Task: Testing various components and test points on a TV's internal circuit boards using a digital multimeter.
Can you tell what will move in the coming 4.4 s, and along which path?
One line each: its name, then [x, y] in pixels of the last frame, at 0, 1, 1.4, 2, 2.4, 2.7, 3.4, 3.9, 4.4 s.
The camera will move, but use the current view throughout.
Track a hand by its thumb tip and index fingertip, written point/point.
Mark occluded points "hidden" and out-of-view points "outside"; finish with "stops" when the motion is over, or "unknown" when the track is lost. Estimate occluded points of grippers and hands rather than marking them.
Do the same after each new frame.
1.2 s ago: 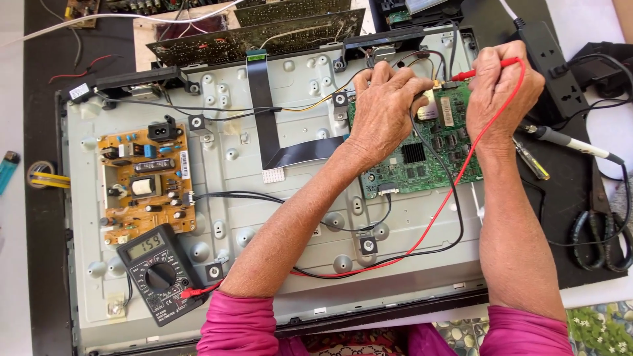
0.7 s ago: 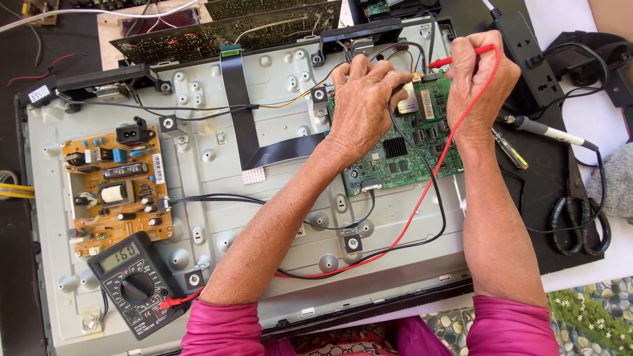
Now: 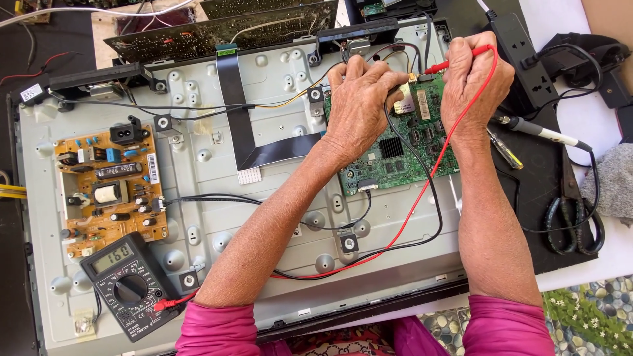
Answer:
right hand: [464, 36]/[455, 56] [459, 40]/[447, 54] [458, 40]/[445, 58] [453, 43]/[444, 60] [458, 41]/[446, 57] [462, 41]/[446, 56] stops

